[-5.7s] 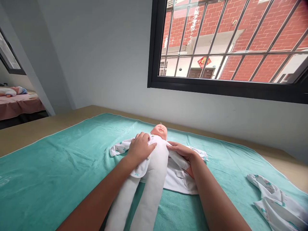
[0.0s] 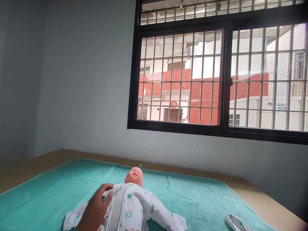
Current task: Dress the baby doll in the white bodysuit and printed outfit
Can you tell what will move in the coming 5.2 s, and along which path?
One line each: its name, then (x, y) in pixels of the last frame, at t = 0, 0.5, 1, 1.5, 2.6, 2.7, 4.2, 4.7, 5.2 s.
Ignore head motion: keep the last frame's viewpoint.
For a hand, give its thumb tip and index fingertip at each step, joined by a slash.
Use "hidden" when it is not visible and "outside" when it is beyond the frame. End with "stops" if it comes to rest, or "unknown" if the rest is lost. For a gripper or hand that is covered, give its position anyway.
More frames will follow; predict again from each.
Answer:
white printed baby pants: (239, 225) (239, 225) (239, 225) (239, 225) outside outside outside outside outside

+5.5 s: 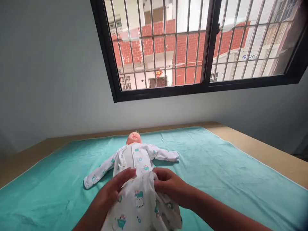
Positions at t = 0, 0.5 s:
white printed baby pants: (141, 207) (128, 227)
left hand: (124, 189)/(130, 176) (119, 182)/(122, 182)
right hand: (149, 189)/(149, 187) outside

